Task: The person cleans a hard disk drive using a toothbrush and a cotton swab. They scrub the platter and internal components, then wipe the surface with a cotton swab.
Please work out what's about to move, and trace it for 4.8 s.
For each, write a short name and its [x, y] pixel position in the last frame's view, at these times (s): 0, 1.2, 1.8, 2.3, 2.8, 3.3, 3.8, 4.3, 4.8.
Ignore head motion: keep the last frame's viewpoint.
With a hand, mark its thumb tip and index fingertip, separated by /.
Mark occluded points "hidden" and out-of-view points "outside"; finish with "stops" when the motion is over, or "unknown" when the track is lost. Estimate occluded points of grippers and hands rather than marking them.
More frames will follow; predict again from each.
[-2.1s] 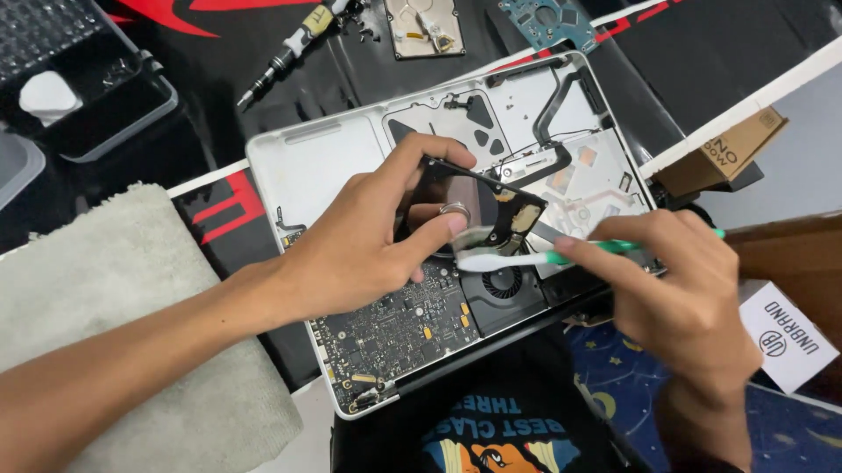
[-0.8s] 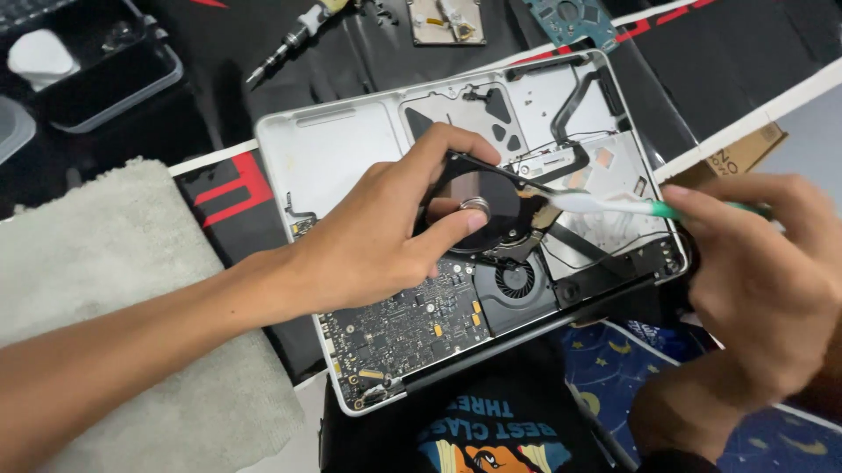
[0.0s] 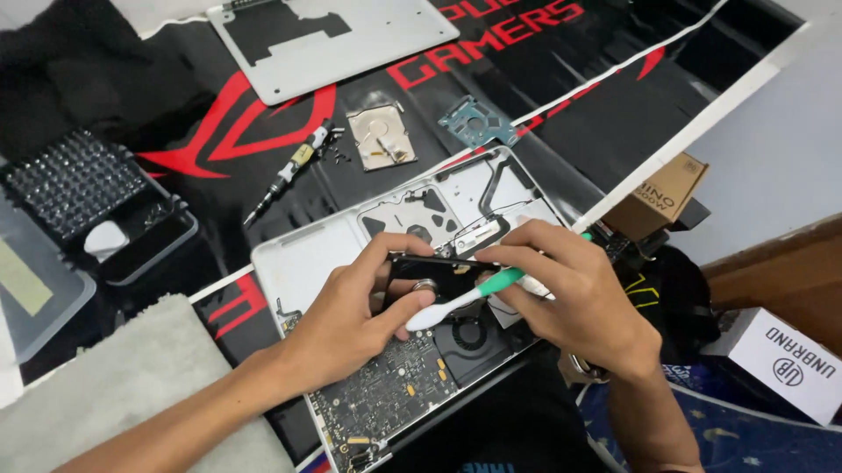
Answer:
opened black hard disk drive: [445, 280] [455, 273] [471, 296] [497, 339] [471, 295] [470, 299] [469, 302] stops
green and white toothbrush: [497, 281] [538, 340] [535, 345] [560, 375] [580, 369] stops
left hand: [426, 299]/[431, 259] [426, 301]/[428, 233] [439, 321]/[448, 255] [440, 341]/[440, 296] [424, 312]/[399, 330] [422, 301]/[409, 332] [424, 320]/[422, 338] [424, 322]/[388, 349] [428, 327]/[383, 353]
right hand: [486, 275]/[478, 250] [506, 293]/[501, 292] [472, 332]/[518, 243] [514, 323]/[510, 273] [512, 306]/[536, 243] [513, 301]/[526, 243] stops

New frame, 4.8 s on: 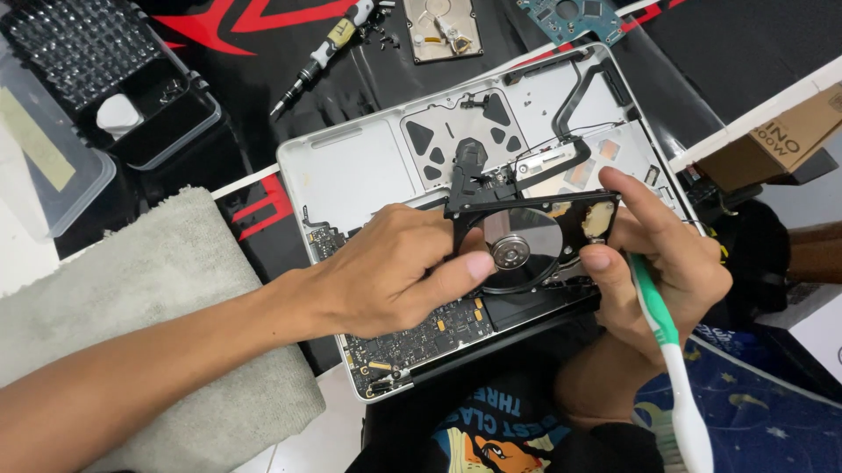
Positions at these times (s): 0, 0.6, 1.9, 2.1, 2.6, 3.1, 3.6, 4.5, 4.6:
left hand: [483, 263]/[424, 283] [487, 281]/[445, 288] [483, 265]/[434, 281] [488, 270]/[429, 290] [487, 275]/[455, 291] [488, 274]/[437, 287] [487, 276]/[434, 288] [492, 277]/[437, 289] [491, 270]/[437, 288]

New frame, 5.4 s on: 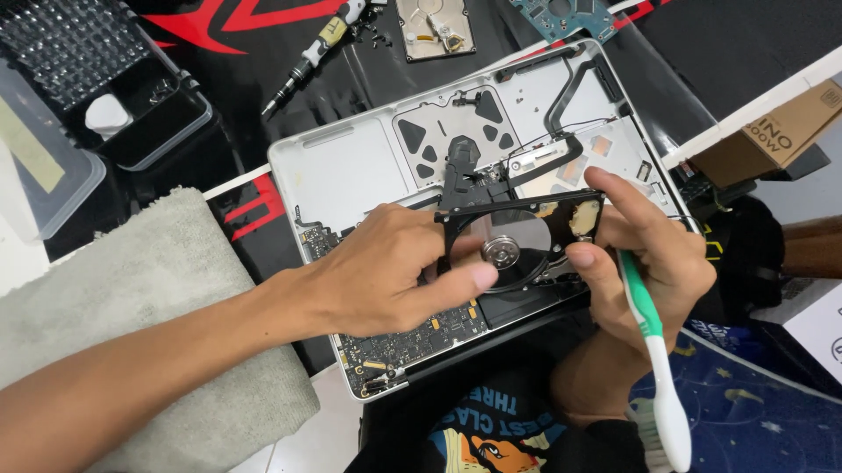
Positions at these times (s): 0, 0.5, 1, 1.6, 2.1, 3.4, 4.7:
left hand: [485, 274]/[434, 288] [483, 262]/[412, 287] [485, 272]/[424, 288] [487, 277]/[423, 290] [485, 267]/[411, 289] stops

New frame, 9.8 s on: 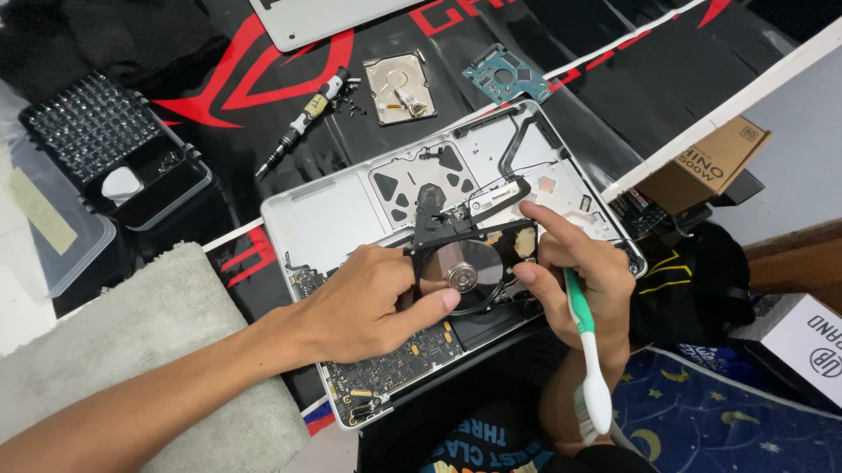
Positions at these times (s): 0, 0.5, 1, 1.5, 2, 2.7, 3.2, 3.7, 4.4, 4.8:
opened black hard disk drive: [476, 267] [475, 267] [475, 266] [473, 267] [475, 266] [475, 265] [479, 259] [487, 284] [473, 281] [477, 286]
green and white toothbrush: [584, 327] [583, 326] [583, 324] [582, 324] [583, 325] [582, 324] [577, 325] [593, 337] [572, 332] [560, 337]
left hand: [447, 288]/[397, 319] [440, 275]/[407, 322] [435, 268]/[404, 320] [442, 289]/[406, 326] [438, 277]/[410, 323] [435, 265]/[405, 319] [442, 280]/[437, 309] [456, 327]/[466, 250] [453, 301]/[470, 240] [442, 284]/[464, 233]
right hand: [518, 259]/[528, 201] [518, 257]/[527, 202] [519, 257]/[526, 200] [517, 258]/[526, 202] [517, 258]/[528, 201] [518, 258]/[528, 201] [511, 263]/[543, 191] [554, 257]/[546, 256] [539, 241]/[522, 257] [523, 270]/[503, 257]

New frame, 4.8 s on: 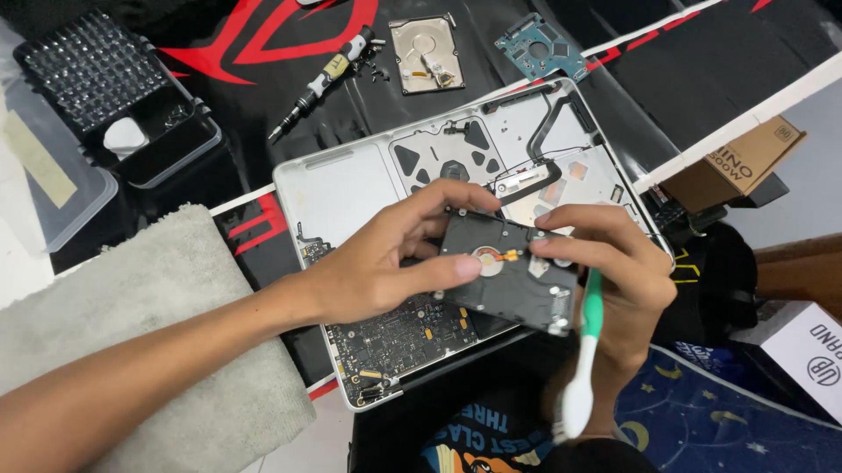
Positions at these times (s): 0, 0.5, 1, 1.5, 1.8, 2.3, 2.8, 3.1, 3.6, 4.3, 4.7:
opened black hard disk drive: [508, 271] [536, 246] [526, 236] [525, 238] [523, 237] [522, 238] [522, 238] [522, 238] [522, 238] [517, 241] [514, 245]
green and white toothbrush: [591, 330] [618, 326] [606, 319] [605, 319] [603, 318] [601, 316] [601, 317] [602, 317] [599, 317] [588, 317] [586, 317]
left hand: [475, 266]/[499, 214] [484, 271]/[487, 288] [483, 260]/[472, 282] [483, 260]/[471, 287] [482, 259]/[470, 292] [483, 258]/[470, 299] [484, 259]/[470, 300] [485, 259]/[471, 301] [486, 260]/[470, 308] stops
right hand: [555, 258]/[536, 243] [549, 262]/[565, 234] [537, 256]/[565, 201] [534, 257]/[562, 200] [532, 255]/[560, 201] [531, 259]/[558, 201] [530, 260]/[559, 202] [529, 256]/[555, 208] [529, 260]/[558, 202] [521, 261]/[549, 209] [519, 260]/[548, 208]

